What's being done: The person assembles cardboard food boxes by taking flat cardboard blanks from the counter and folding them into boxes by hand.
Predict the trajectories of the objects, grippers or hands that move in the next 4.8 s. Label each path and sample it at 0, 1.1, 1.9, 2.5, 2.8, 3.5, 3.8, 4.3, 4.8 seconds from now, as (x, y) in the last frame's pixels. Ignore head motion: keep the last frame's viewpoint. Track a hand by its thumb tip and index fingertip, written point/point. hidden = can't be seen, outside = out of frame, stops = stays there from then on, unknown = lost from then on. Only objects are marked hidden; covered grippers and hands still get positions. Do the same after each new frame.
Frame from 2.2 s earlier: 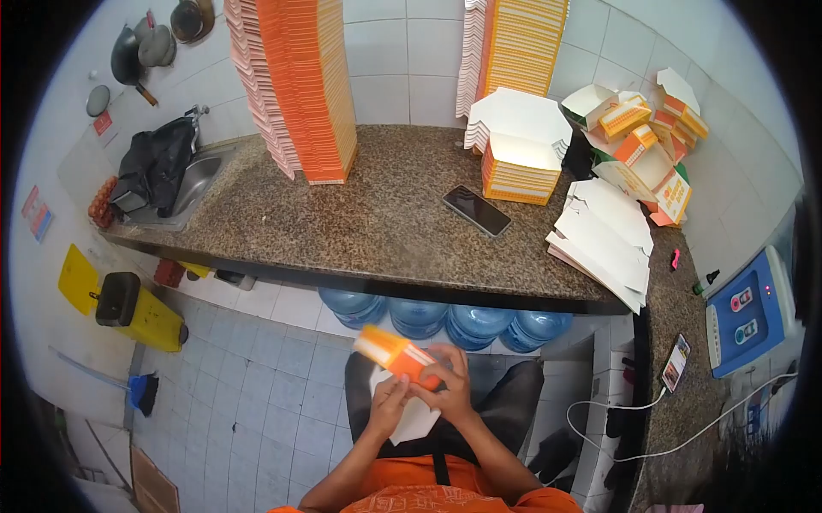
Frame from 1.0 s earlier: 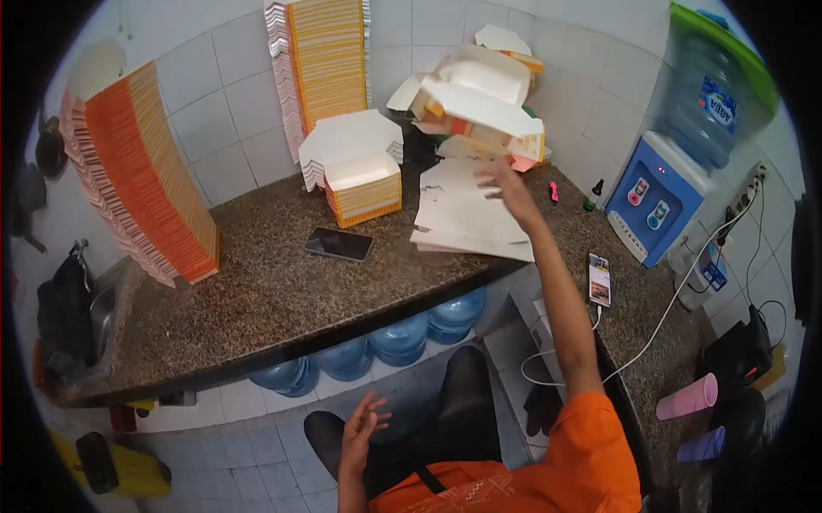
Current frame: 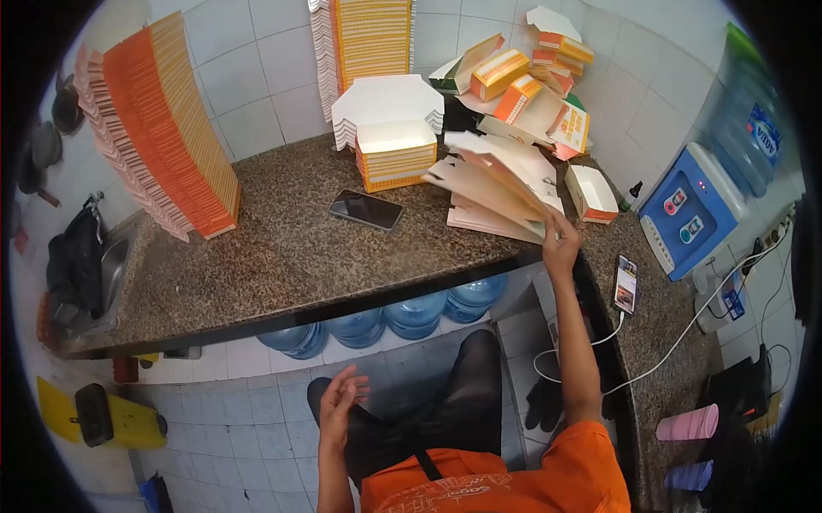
orange and white cardboard food box: (503, 177) (498, 181) (511, 172) (348, 336) (333, 371) (321, 380) (314, 376) (325, 378) (380, 391)
right hand: (546, 214)/(545, 208) (510, 223)/(519, 209) (557, 161)/(548, 149) (399, 399)/(398, 365) (376, 393)/(375, 374) (355, 395)/(338, 374) (350, 392)/(340, 367) (355, 401)/(338, 380) (374, 384)/(365, 361)

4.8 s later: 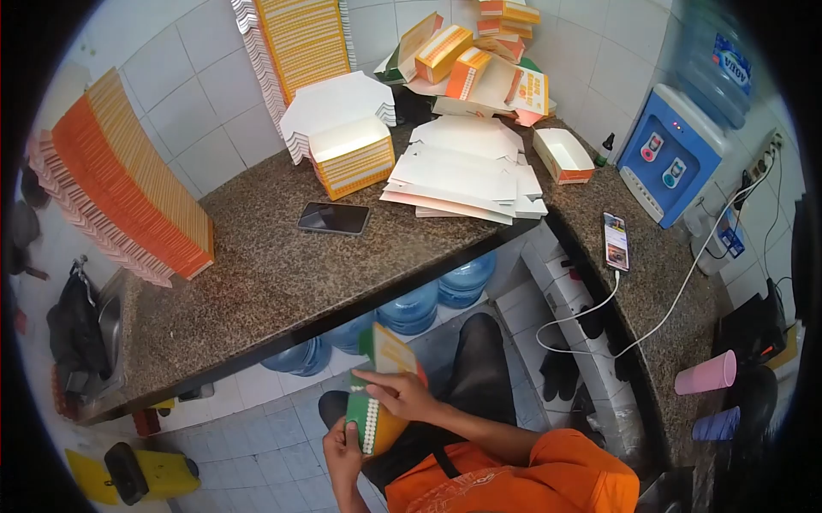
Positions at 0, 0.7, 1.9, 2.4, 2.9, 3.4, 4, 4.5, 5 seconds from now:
orange and white cardboard food box: (380, 398) (365, 430) (403, 422) (403, 435) (328, 403) (376, 400) (374, 391) (266, 226) (249, 221)
left hand: (350, 421)/(357, 415) (331, 411)/(329, 397) (383, 434)/(393, 428) (394, 437)/(401, 433) (336, 402)/(346, 397) (336, 424)/(348, 412) (323, 428)/(339, 396) (352, 409)/(358, 394) (354, 408)/(360, 398)
right hand: (370, 393)/(358, 372) (378, 458)/(362, 424) (366, 416)/(352, 405) (372, 422)/(366, 419) (361, 408)/(351, 388) (374, 403)/(380, 384) (405, 373)/(398, 367) (384, 231)/(386, 208) (484, 176)/(481, 183)

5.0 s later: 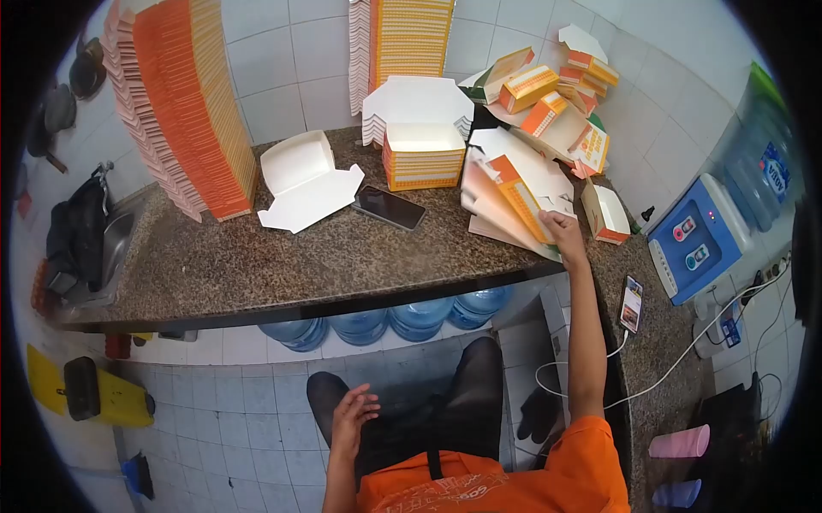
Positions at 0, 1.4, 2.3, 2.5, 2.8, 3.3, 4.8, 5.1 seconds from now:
orange and white cardboard food box: (514, 192) (324, 374) (294, 412) (299, 368) (310, 398) (375, 422) (396, 425) (387, 427)
stack of flat cardboard blanks: (516, 212) (553, 198) stops
left hand: (360, 394)/(367, 386) (311, 433)/(303, 418) (329, 388)/(337, 385) (326, 381)/(341, 378) (355, 383)/(364, 380) (354, 412)/(353, 399) (380, 410)/(390, 412) (388, 420)/(395, 422)
right hand: (542, 213)/(536, 218) (406, 374)/(408, 360) (345, 387)/(334, 369) (346, 407)/(334, 390) (362, 382)/(352, 353) (374, 425)/(366, 413) (401, 416)/(386, 402) (385, 407)/(372, 401)

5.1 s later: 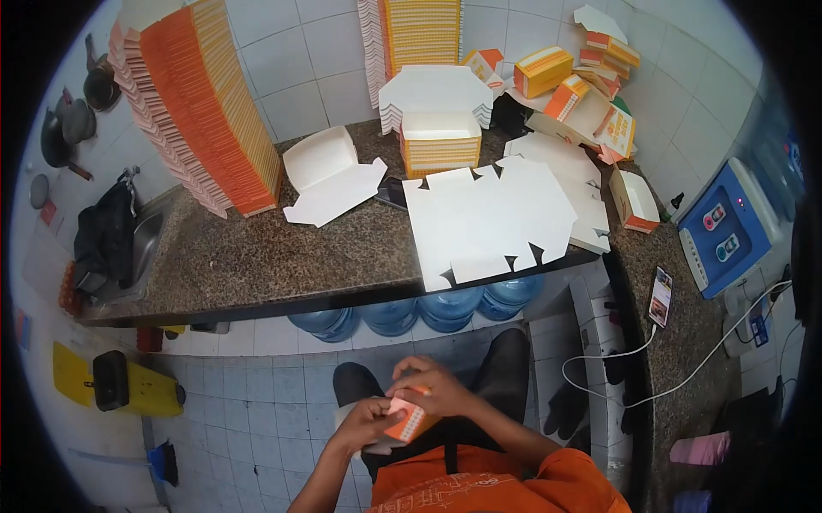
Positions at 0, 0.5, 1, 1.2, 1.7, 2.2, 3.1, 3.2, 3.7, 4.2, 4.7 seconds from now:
orange and white cardboard food box: (401, 418) (342, 377) (380, 378) (405, 415) (360, 379) (325, 126) (343, 115) stops
orange and white cardboard food box: (487, 222) (487, 222) (487, 222) (487, 222) (487, 222) (487, 222) (415, 360) (417, 362) (367, 373) (353, 371) (324, 408)
left hand: (404, 411)/(411, 413) (365, 377)/(377, 382) (373, 385)/(388, 387) (337, 399)/(341, 358) (302, 405)/(321, 370) (352, 397)/(360, 379) (374, 387)/(376, 381) (376, 395)/(375, 385) (347, 383)/(348, 374) (351, 372)/(357, 363) (343, 375)/(353, 367)
right hand: (401, 398)/(388, 392) (384, 385)/(381, 360) (387, 379)/(399, 364) (408, 396)/(411, 370) (409, 363)/(406, 360) (441, 268)/(429, 243) (487, 351)/(476, 338) (466, 364)/(467, 355) (384, 428)/(375, 389) (390, 395)/(379, 362) (386, 393)/(371, 369)

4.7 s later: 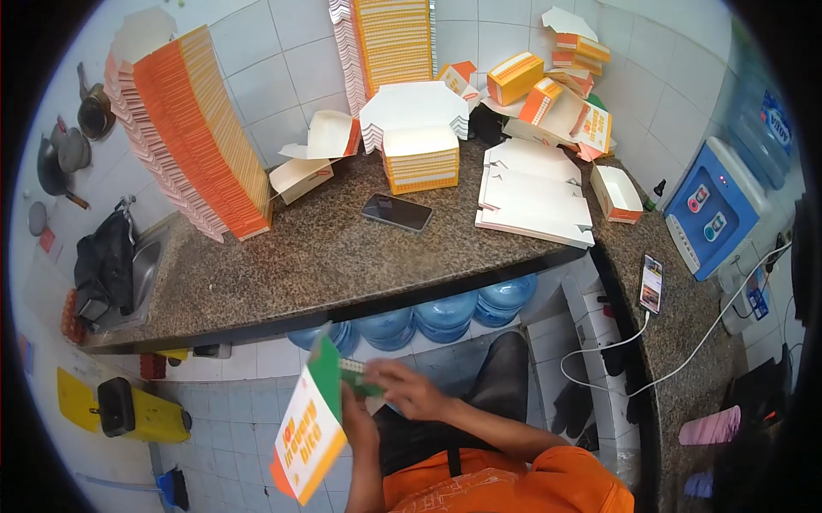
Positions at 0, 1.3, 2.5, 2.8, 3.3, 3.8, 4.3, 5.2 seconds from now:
orange and white cardboard food box: (324, 413) (389, 400) (421, 421) (399, 415) (371, 375) (361, 378) (405, 415) (315, 145)
left hand: (339, 381)/(349, 373) (355, 404)/(360, 378) (392, 410)/(404, 416) (385, 406)/(396, 418) (349, 387)/(357, 376) (370, 384)/(385, 383) (365, 431)/(373, 388) (344, 411)/(352, 394)
right hand: (382, 396)/(367, 374) (402, 412)/(407, 371) (410, 395)/(401, 384) (402, 390)/(392, 378) (390, 436)/(381, 423) (389, 395)/(391, 387) (403, 392)/(399, 362) (425, 209)/(426, 182)

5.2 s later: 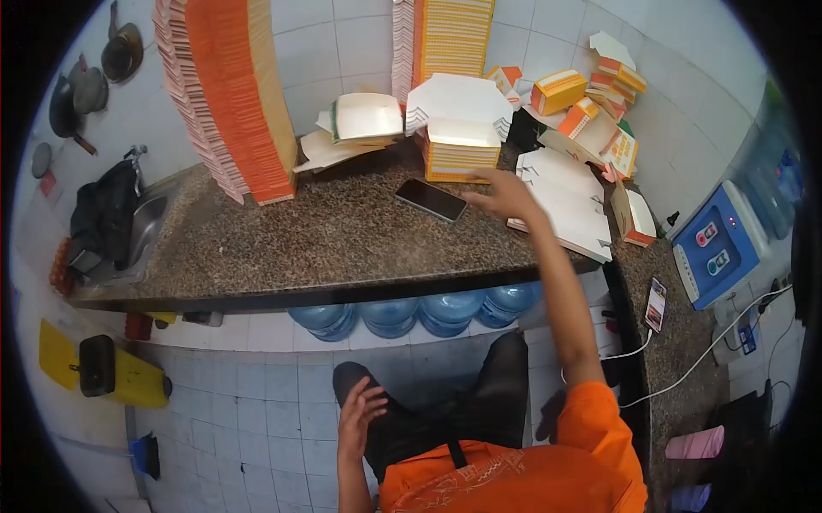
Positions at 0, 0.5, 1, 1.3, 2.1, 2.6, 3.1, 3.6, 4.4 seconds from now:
orange and white cardboard food box: (363, 118) (356, 136) stops
orange and white cardboard food box: (565, 201) (556, 197) (555, 194) (560, 197) (426, 317) (407, 340) (383, 369) (378, 372) (372, 353)
left hand: (361, 395)/(367, 378) (389, 387)/(394, 379) (393, 388)/(398, 381) (402, 386)/(408, 380) (387, 371)/(385, 354) (389, 377)/(364, 368) (362, 394)/(367, 388) (381, 370)/(382, 366) (390, 363)/(404, 360)
right hand: (469, 201)/(471, 175) (559, 203)/(558, 200) (550, 215)/(568, 222) (558, 216)/(568, 215) (460, 360)/(471, 331) (468, 357)/(465, 351) (404, 445)/(388, 396) (426, 391)/(420, 374) (405, 378)/(402, 358)

